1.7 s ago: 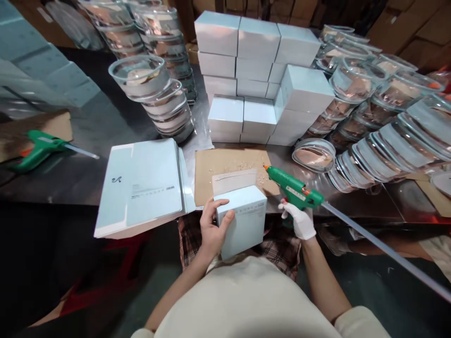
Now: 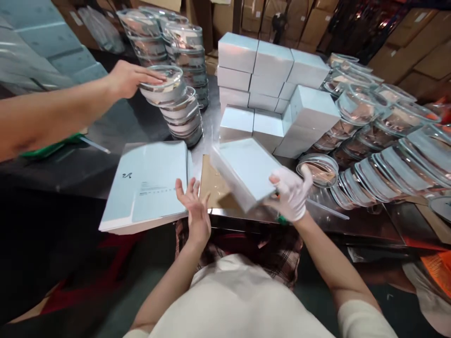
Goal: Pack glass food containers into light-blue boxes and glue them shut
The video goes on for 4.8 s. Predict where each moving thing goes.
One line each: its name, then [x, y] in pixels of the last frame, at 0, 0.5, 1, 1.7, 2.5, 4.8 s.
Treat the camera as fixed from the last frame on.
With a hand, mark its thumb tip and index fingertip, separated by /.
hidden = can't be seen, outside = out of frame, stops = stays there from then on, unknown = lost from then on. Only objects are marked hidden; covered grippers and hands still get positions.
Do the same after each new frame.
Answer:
light-blue box: [245, 173] [273, 113] stops
light-blue folding box with logo: [147, 183] [154, 177] [226, 192] [213, 257] [251, 223] [242, 232]
green hot glue gun: [283, 212] [283, 212] [283, 212] [283, 212] [283, 212] [279, 195]
left hand: [192, 197]/[188, 176] [158, 181]/[134, 172] [205, 208]/[188, 181] [210, 274]/[220, 235] [234, 238]/[227, 218] [232, 225]/[228, 215]
right hand: [260, 193]/[262, 179] [265, 147]/[272, 129] [267, 199]/[268, 181] [248, 266]/[233, 275] [269, 217]/[273, 202] [279, 194]/[283, 205]

